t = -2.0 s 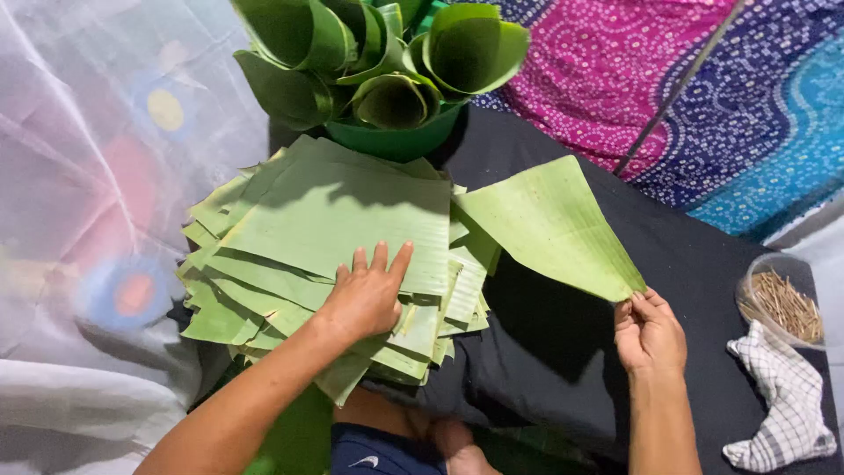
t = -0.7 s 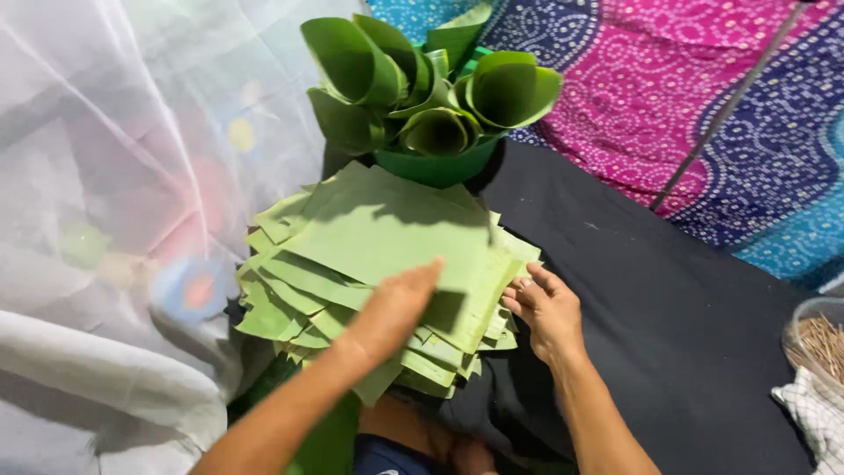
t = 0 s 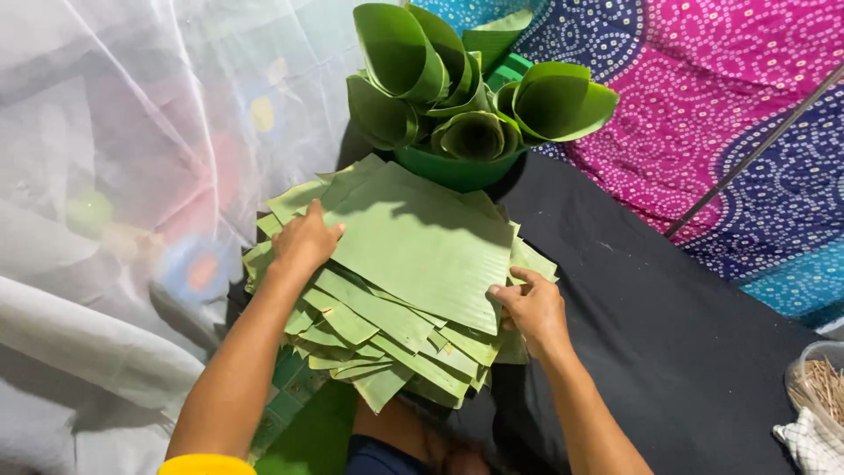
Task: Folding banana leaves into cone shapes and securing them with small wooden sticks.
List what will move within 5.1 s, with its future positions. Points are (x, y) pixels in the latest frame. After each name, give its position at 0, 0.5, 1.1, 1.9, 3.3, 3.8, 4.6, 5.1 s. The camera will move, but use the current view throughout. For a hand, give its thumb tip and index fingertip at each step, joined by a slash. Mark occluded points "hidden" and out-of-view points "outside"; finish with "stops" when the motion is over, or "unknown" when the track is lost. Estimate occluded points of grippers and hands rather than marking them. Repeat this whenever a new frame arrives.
green banana leaf piece: (419, 245) (429, 247) (452, 275) (458, 290) (690, 363) (686, 405) (710, 441) (703, 435)
left hand: (341, 226)/(311, 200) (325, 228)/(313, 206) (336, 256)/(339, 242) (345, 276)/(337, 255) (573, 292)/(567, 243) (617, 377)/(613, 360) (679, 398)/(672, 342) outside/(671, 427)
right hand: (494, 288)/(513, 268) (505, 286)/(509, 274) (547, 311)/(545, 302) (539, 322)/(537, 313) (721, 456)/(720, 453) outside outside outside

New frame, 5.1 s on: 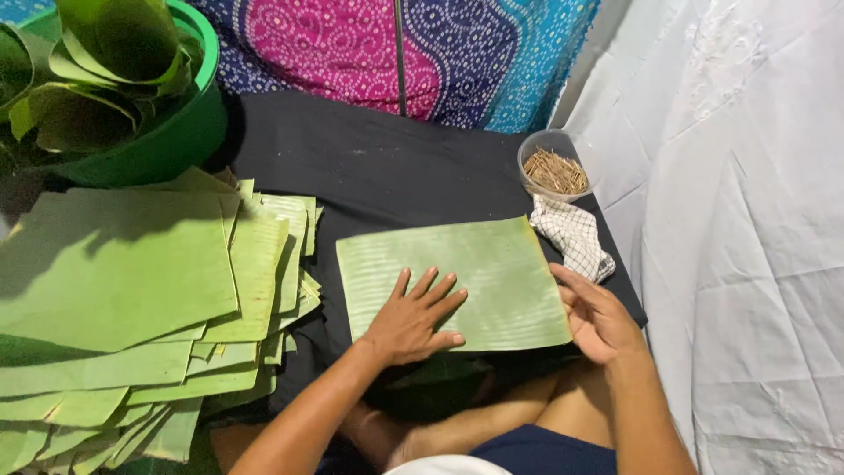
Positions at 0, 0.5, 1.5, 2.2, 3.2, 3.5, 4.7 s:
green banana leaf piece: (451, 286) (435, 286) (440, 273) (435, 273) (447, 273) stops
left hand: (460, 336)/(459, 286) (427, 335)/(460, 316) (441, 239)/(439, 227) (433, 224)/(422, 213) (428, 231)/(440, 219) (431, 236)/(437, 220) (418, 223)/(440, 218)
right hand: (581, 274)/(550, 267) (528, 290)/(516, 279) (509, 265)/(502, 229) (501, 293)/(482, 273) (538, 272)/(513, 254) (530, 269)/(509, 252) (470, 297)/(481, 315)

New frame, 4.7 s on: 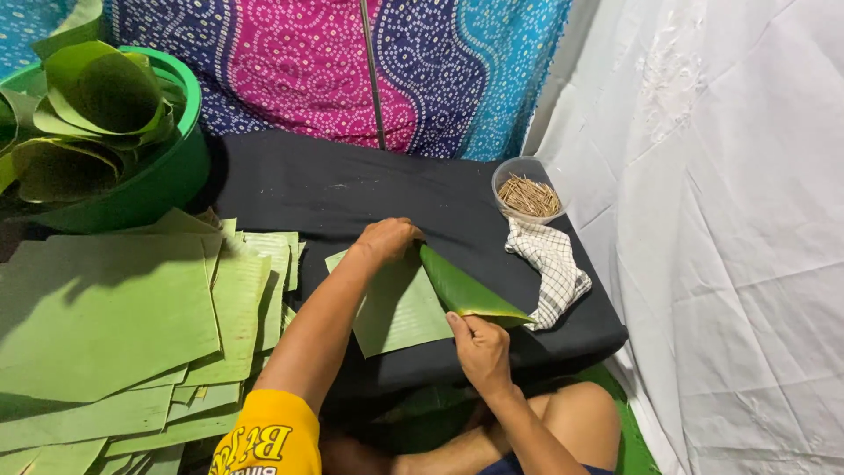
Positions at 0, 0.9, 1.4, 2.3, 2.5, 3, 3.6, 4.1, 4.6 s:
green banana leaf piece: (429, 293) (439, 308) (447, 323) (460, 231) (462, 221) (443, 254) (414, 283) (419, 298) (418, 291)
left hand: (403, 245)/(424, 239) (399, 272)/(412, 252) (408, 315)/(412, 307) (442, 270)/(432, 247) (447, 290)/(419, 252) (446, 332)/(454, 308) (421, 272)/(382, 229) (406, 257)/(394, 247) (408, 299)/(411, 293)
right hand: (455, 315)/(466, 332) (479, 332)/(460, 311) (507, 322)/(484, 310) (460, 299)/(474, 263) (459, 276)/(465, 238) (459, 272)/(452, 270) (431, 296)/(446, 263) (413, 358)/(421, 294) (459, 327)/(435, 279)

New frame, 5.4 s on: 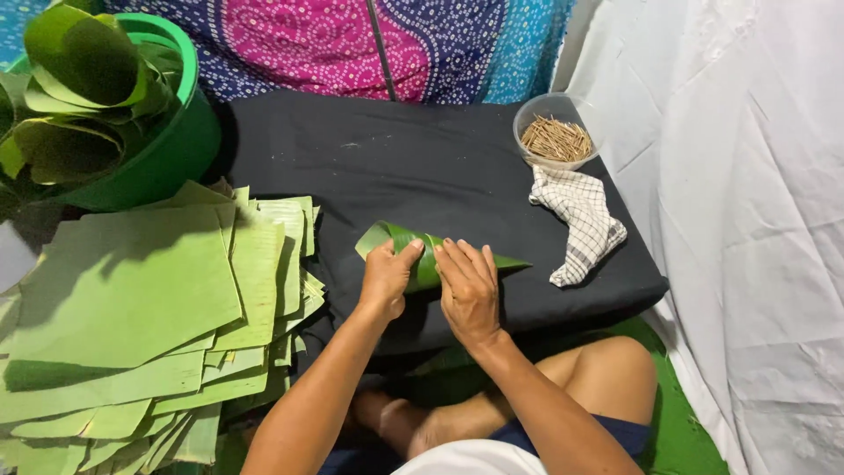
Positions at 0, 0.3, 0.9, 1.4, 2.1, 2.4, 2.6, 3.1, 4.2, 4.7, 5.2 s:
green banana leaf piece: (430, 261) (435, 259) (422, 255) (419, 250) (423, 255) (458, 228) (492, 208) (517, 194) (491, 152) (485, 170) (462, 212)
small wooden stick: hidden hidden hidden hidden hidden hidden hidden hidden hidden (515, 184) (487, 230)
left hand: (419, 241)/(423, 244) (426, 242)/(430, 247) (425, 248)/(423, 247) (418, 257)/(411, 246) (426, 276)/(426, 261) (465, 241)/(461, 227) (499, 220)/(494, 206) (518, 203)/(515, 190) (502, 168)/(496, 156) (499, 180)/(496, 174) (472, 226)/(470, 217)
right hand: (440, 266)/(437, 248) (442, 266)/(441, 247) (433, 283)/(433, 266) (472, 253)/(501, 219) (438, 295)/(450, 237) (509, 231)/(513, 207) (575, 159)/(574, 155) (552, 146)/(552, 144) (564, 125)/(554, 120) (523, 192)/(520, 184) (501, 243)/(496, 231)

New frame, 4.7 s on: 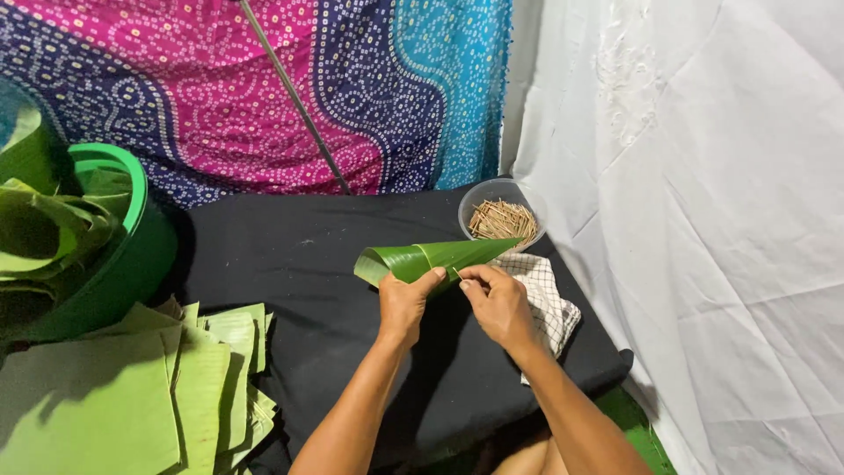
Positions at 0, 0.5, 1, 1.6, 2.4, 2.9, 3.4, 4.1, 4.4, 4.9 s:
green banana leaf piece: (427, 261) (404, 309) (366, 372) (353, 389) (369, 388) (380, 387) (376, 387) (385, 384) stops
small wooden stick: (458, 273) (431, 325) (400, 392) (394, 405) (392, 409) (406, 404) (404, 407) (410, 404) (404, 409) (407, 412)
left hand: (441, 271)/(438, 264) (415, 323)/(413, 314) (376, 391)/(375, 382) (372, 411)/(372, 406) (370, 399)/(362, 380) (376, 399)/(374, 382) (372, 400)/(366, 382) (379, 398)/(378, 385) stops
right hand: (465, 281)/(462, 272) (445, 338)/(441, 324) (412, 406)/(407, 392) (405, 418)/(400, 404) (401, 420)/(397, 406) (414, 413)/(411, 404) (413, 415)/(407, 405) (417, 408)/(414, 401) (413, 415)/(408, 405) (415, 416)/(411, 407)

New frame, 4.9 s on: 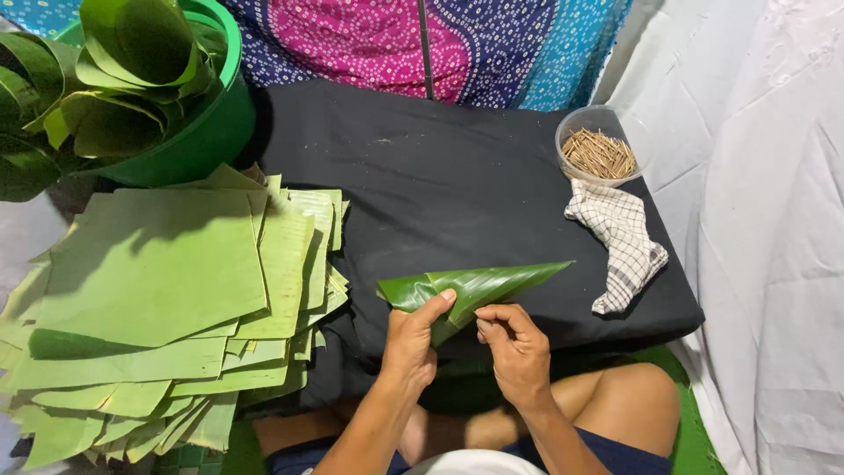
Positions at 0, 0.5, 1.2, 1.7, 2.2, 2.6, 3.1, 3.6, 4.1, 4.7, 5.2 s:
green banana leaf piece: (459, 289) (463, 288) (437, 289) (442, 277) (425, 286) (410, 291) (443, 270) (464, 288) (457, 266) (455, 255) (447, 261)
small wooden stick: (473, 317) (466, 318) (455, 319) (461, 307) (450, 315) (441, 321) hidden hidden hidden hidden (458, 271)
left hand: (448, 294)/(447, 282) (453, 295)/(452, 285) (443, 306)/(442, 296) (394, 286)/(393, 268) (403, 277)/(391, 244) (380, 270)/(377, 241) (439, 318)/(420, 253) (421, 322)/(463, 285) (448, 309)/(489, 283) (427, 254)/(441, 227) (441, 252)/(390, 212)
right hand: (482, 321)/(478, 312) (481, 317)/(479, 309) (481, 330)/(494, 272) (477, 335)/(485, 292) (452, 351)/(449, 324) (440, 361)/(434, 340) (495, 285)/(458, 266) (492, 328)/(503, 296) (492, 305)/(499, 264) (454, 347)/(477, 240) (472, 262)/(450, 239)

